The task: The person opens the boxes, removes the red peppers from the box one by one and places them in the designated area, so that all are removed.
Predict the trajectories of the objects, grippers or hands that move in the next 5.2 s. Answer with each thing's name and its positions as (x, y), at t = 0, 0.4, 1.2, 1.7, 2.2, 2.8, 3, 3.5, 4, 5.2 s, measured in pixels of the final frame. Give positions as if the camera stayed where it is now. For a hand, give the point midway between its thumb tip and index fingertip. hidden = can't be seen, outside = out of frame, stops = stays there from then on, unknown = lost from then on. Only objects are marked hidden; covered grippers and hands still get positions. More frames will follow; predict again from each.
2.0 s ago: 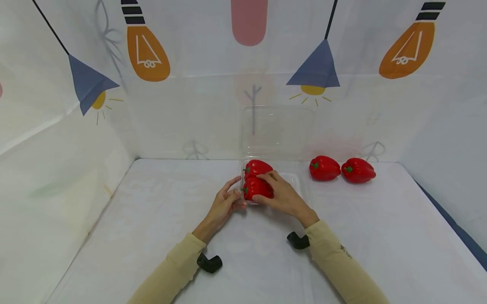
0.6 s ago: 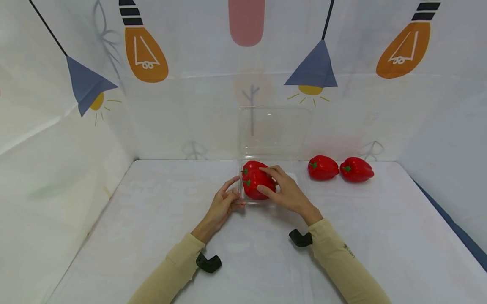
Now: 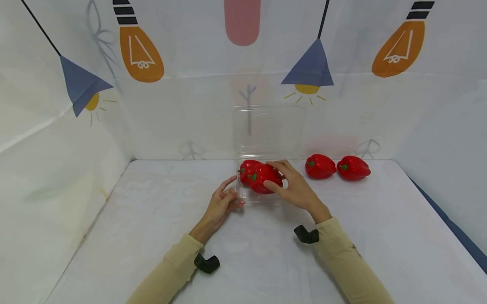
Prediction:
red bell pepper: (265, 179) (276, 174) (292, 171) (302, 171) (312, 171) (323, 173) (326, 174) (327, 179) (328, 183) (327, 186)
right hand: (266, 175) (277, 171) (296, 169) (307, 167) (316, 168) (328, 169) (330, 170) (333, 175) (334, 179) (333, 181)

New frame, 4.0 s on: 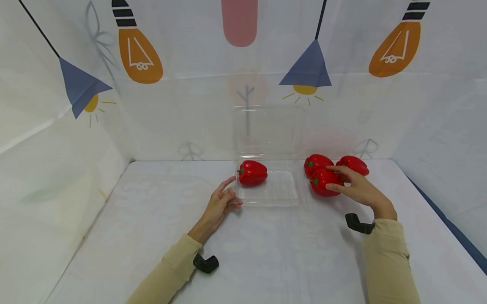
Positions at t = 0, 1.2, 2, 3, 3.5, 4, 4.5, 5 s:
right hand: (332, 178) (331, 181) (336, 175) (319, 173) (309, 175) (293, 177) (282, 178) (272, 177)

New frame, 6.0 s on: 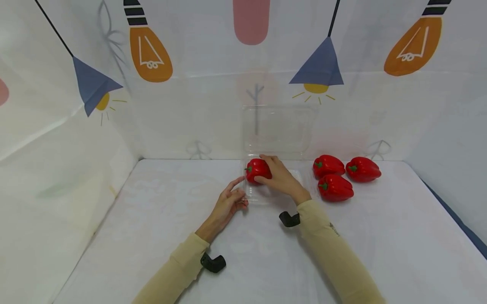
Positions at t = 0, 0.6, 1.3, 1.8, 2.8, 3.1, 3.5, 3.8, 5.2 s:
red bell pepper: (259, 171) (260, 172) (260, 171) (263, 172) (273, 174) (279, 175) (289, 176) (297, 176) (332, 175)
right hand: (258, 168) (256, 166) (256, 166) (259, 167) (271, 172) (277, 174) (287, 176) (295, 177) (332, 171)

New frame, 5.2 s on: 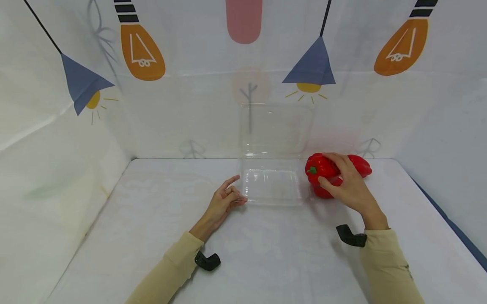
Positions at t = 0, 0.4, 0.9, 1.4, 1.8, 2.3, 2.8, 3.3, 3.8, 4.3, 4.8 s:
red bell pepper: (324, 172) (333, 171) (341, 172) (350, 172) (358, 173) (363, 175) (363, 180) (364, 183) stops
right hand: (324, 169) (335, 169) (344, 170) (352, 170) (360, 170) (368, 172) (368, 175) (368, 179) stops

